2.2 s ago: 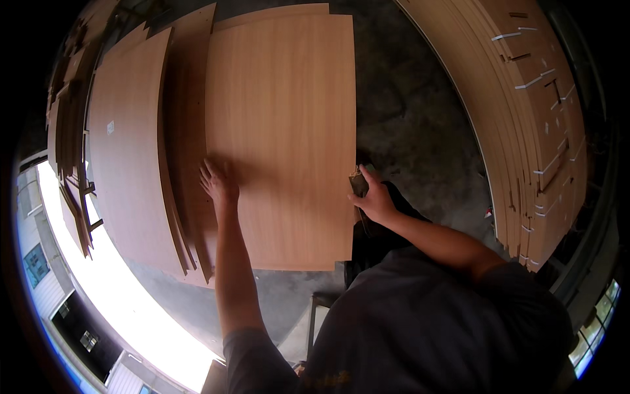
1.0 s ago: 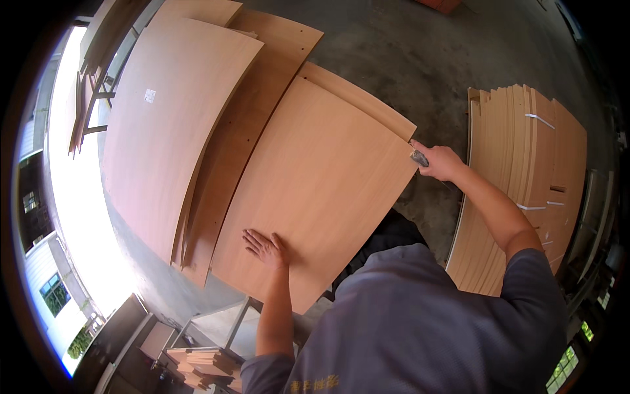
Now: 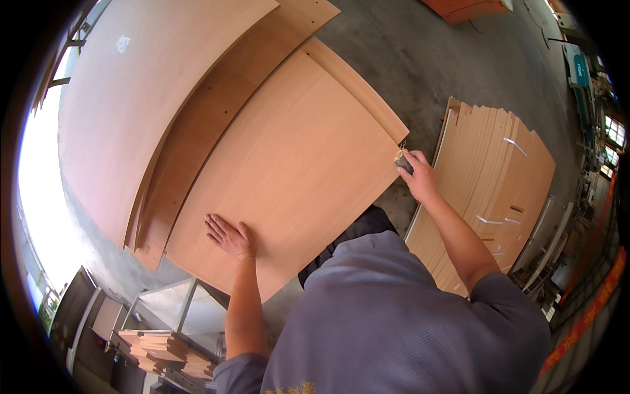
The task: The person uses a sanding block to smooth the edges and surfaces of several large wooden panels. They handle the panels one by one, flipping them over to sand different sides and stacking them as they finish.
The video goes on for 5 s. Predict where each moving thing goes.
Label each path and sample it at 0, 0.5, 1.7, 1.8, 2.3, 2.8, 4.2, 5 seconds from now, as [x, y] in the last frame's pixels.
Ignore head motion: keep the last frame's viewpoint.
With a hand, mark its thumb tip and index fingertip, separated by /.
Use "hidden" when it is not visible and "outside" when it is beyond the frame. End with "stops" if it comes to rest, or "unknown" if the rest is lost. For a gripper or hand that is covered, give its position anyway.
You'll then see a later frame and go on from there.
dark metal scraper / sanding tool: [404, 164] [316, 64] [156, 233] [177, 226] [276, 279] [256, 281] [391, 119] hidden
large light wooden panel: [283, 172] [283, 172] [283, 172] [283, 172] [283, 172] [283, 172] [270, 187] [145, 91]
left hand: [239, 221]/[211, 215] [243, 222]/[215, 215] [230, 212]/[208, 200] [191, 215]/[168, 211] [285, 294]/[265, 289] [258, 288]/[260, 272] [241, 291]/[250, 283] [106, 237]/[120, 240]
right hand: [400, 169]/[404, 152] [316, 72]/[314, 56] [165, 235]/[147, 229] [190, 230]/[166, 222] [291, 281]/[267, 276] [267, 284]/[251, 276] [385, 124]/[395, 118] outside

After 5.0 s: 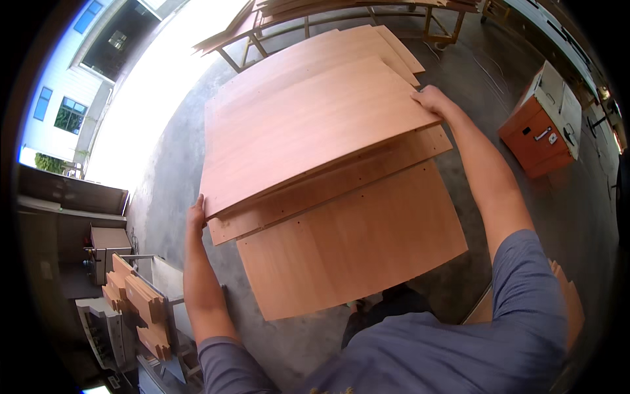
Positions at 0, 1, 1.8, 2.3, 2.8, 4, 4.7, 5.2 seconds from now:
dark metal scraper / sanding tool: hidden [461, 281] [455, 257] [428, 189] [431, 181] [285, 242] [290, 277] [281, 329]
large light wooden panel: [310, 133] [291, 138] stops
left hand: [200, 196]/[205, 210] [273, 275]/[247, 267] [300, 242]/[275, 237] [302, 246]/[279, 240] [305, 248]/[282, 242] [270, 309]/[266, 309] [282, 323]/[287, 320] [267, 326]/[278, 319]
right hand: [409, 93]/[418, 100] [455, 283]/[468, 276] [452, 261]/[457, 248] [428, 194]/[426, 181] [435, 185]/[425, 175] [288, 245]/[280, 240] [299, 282]/[286, 272] [291, 335]/[278, 325]

